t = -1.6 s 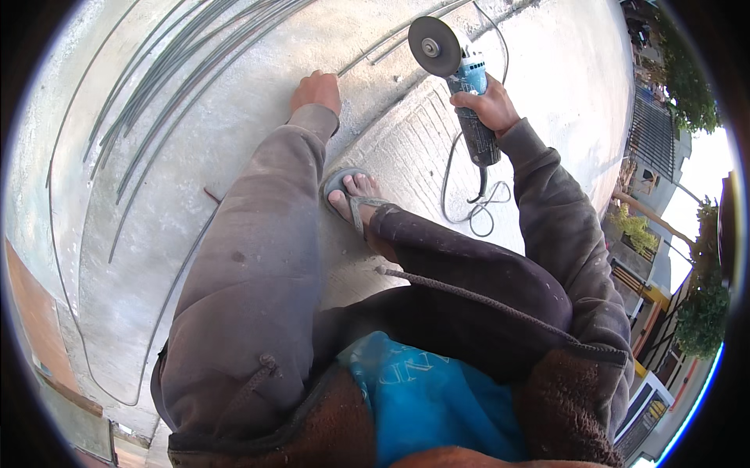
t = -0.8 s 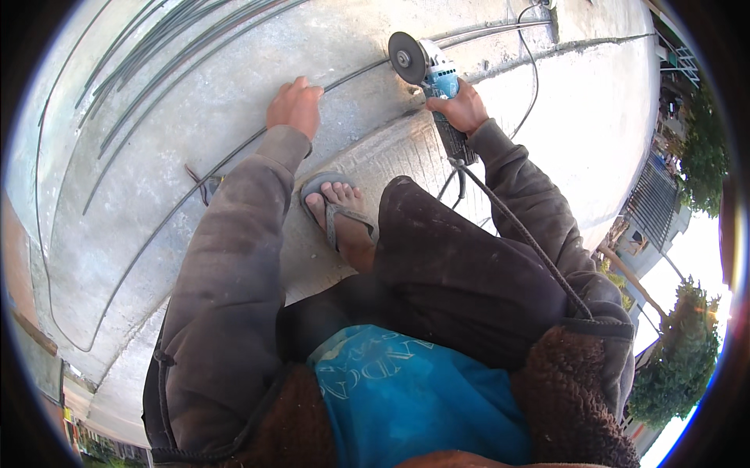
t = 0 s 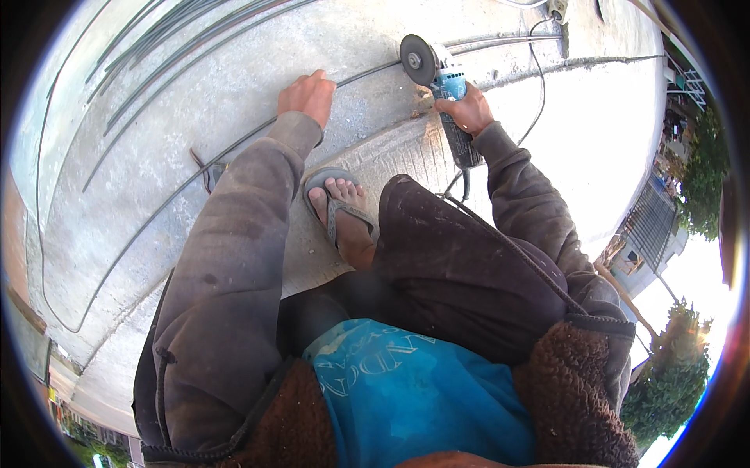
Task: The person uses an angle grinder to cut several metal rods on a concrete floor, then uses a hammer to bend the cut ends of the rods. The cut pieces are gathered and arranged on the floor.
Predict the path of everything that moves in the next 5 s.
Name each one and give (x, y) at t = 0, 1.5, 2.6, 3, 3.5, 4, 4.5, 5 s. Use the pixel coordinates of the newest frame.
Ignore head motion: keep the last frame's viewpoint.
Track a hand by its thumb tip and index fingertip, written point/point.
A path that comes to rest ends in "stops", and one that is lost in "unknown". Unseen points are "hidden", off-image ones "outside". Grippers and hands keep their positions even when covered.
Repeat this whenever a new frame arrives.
long U-shaped steel rod: (158, 211) (145, 224) stops

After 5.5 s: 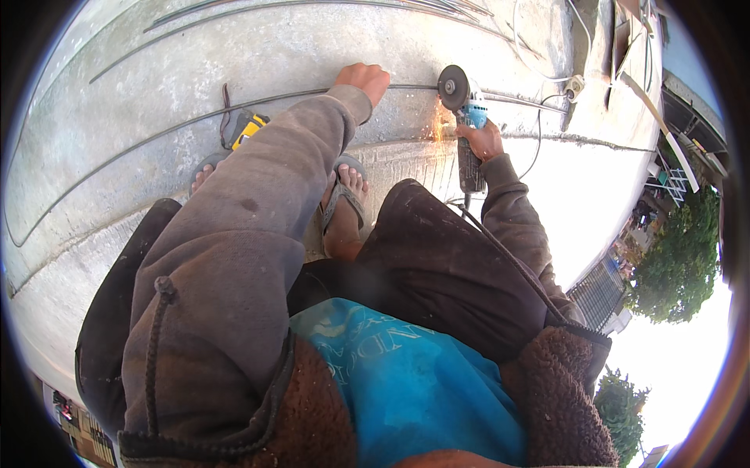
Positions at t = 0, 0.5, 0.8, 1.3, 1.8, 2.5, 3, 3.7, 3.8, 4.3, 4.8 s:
blue angle grinder: (471, 122) (470, 121) (470, 120) (481, 127) (502, 167) (502, 189) (491, 213) (486, 204) (486, 203) (485, 191) (459, 140)
long U-shaped steel rod: (135, 147) (133, 148) (132, 149) (132, 150) (127, 154) (99, 78) (321, 43) (196, 115) (193, 119) (193, 122) (177, 124)
right hand: (458, 129)/(467, 121) (459, 129)/(467, 121) (458, 129)/(467, 119) (475, 130)/(475, 129) (495, 167)/(490, 168) (497, 186)/(491, 186) (487, 209)/(481, 206) (483, 200)/(476, 198) (482, 199)/(475, 197) (478, 190)/(474, 188) (448, 144)/(457, 134)

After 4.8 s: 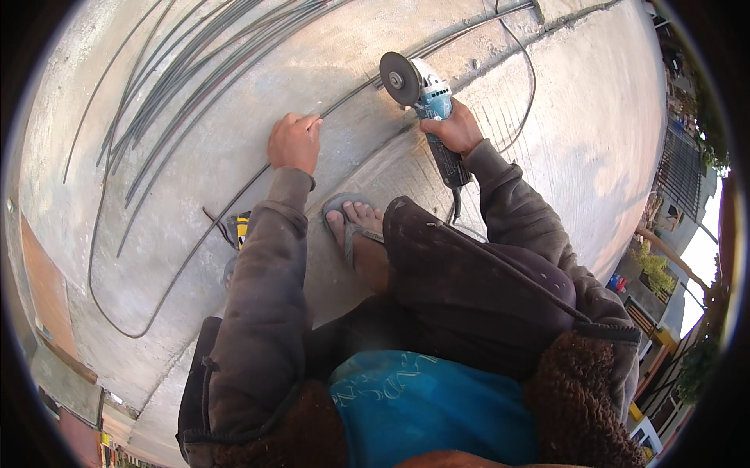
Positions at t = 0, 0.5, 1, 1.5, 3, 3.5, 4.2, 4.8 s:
blue angle grinder: (434, 112) (427, 106) (429, 103) (427, 91) (434, 88) (429, 85) (435, 87) (430, 84)
long U-shaped steel rod: (187, 260) (186, 258) (182, 265) (177, 273) stops
right hand: (423, 125)/(431, 106) (412, 118)/(427, 99) (413, 116)/(426, 97) (416, 106)/(426, 93) (424, 106)/(433, 89) (420, 101)/(427, 85) stops

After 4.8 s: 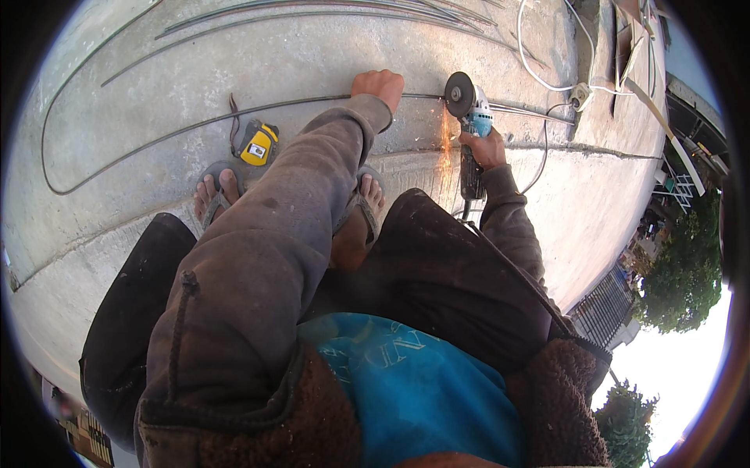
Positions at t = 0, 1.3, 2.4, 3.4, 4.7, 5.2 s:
blue angle grinder: (475, 130) (477, 135) (477, 134) (477, 134) (487, 140) (492, 168)
long U-shaped steel rod: (152, 143) (152, 146) (149, 144) (148, 144) (145, 146) (83, 181)
left hand: (386, 89)/(386, 92) (388, 92)/(387, 95) (389, 89)/(388, 91) (389, 89)/(388, 92) (386, 90)/(385, 88) (99, 110)/(95, 94)
right hand: (463, 137)/(471, 128) (463, 141)/(473, 133) (463, 140)/(471, 132) (464, 141)/(473, 133) (477, 143)/(476, 143) (483, 169)/(479, 170)

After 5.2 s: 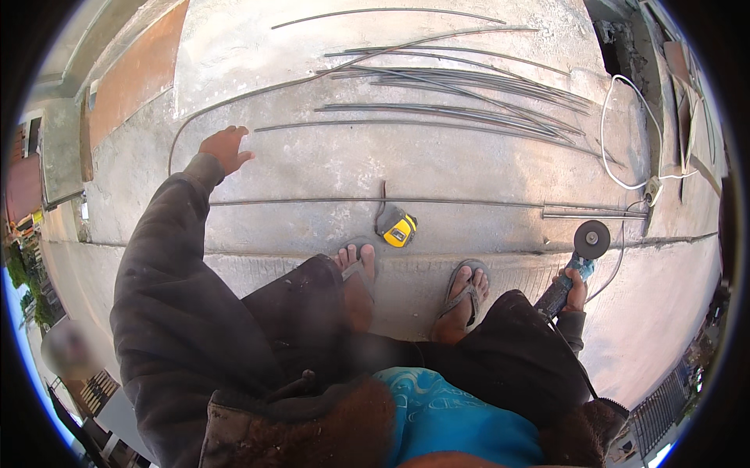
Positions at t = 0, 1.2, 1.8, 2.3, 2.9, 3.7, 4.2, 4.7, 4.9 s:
blue angle grinder: (577, 269) (571, 323) (582, 317) (594, 305) (599, 286) (601, 282) (592, 294) (579, 295) (579, 295)
long U-shaped steel rod: (223, 202) (273, 80) (322, 58) (246, 198) stops
left hand: (252, 150)/(248, 133) (271, 83)/(256, 90) (317, 59)/(299, 63) (500, 210)/(498, 194) (533, 289)/(536, 263) (543, 295)/(544, 273) (501, 221)/(497, 209) (293, 141)/(293, 125) (274, 142)/(275, 125)
right hand: (570, 269)/(566, 270) (559, 318)/(552, 316) (571, 306)/(565, 300) (584, 292)/(574, 278) (586, 265)/(575, 253) (565, 262)/(570, 263) (567, 281)/(569, 285) (561, 290)/(566, 290) (562, 288)/(571, 293)

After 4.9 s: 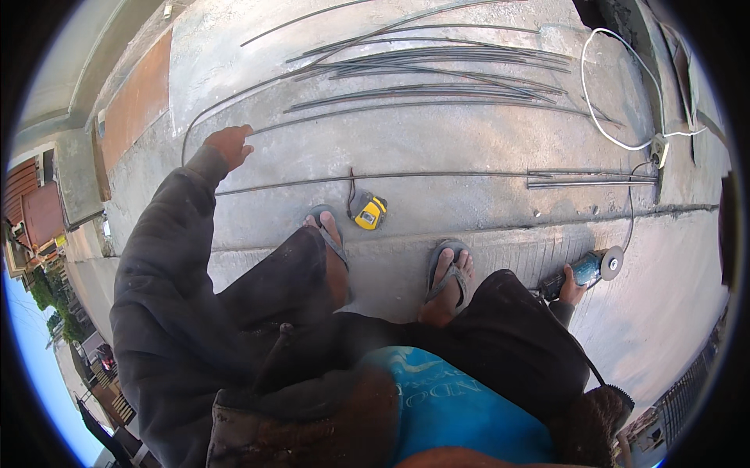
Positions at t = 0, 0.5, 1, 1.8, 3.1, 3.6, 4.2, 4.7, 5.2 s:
long U-shaped steel rod: (225, 192) (176, 168) (167, 139) (127, 210) (157, 150) stops
slightly curved steel rod: hidden hidden (400, 37) (400, 37) (356, 8) (327, 11) stops
pair of thin steel rods: hidden hidden (421, 56) (421, 56) (421, 56) (421, 56) (410, 51) (403, 21) (371, 7)
left hand: (248, 148)/(248, 132) (305, 75)/(305, 66) (279, 81)/(276, 64) (160, 152)/(156, 154) (327, 24)/(325, 21) (386, 71)/(387, 55) (365, 49)/(367, 42) (355, 24)/(356, 18) (338, 16)/(337, 9)
right hand: (567, 265)/(580, 271) (564, 264)/(577, 277) (563, 280)/(581, 307) (563, 297)/(573, 308) (512, 343)/(544, 342) (520, 348)/(549, 332) (513, 343)/(544, 340) stops

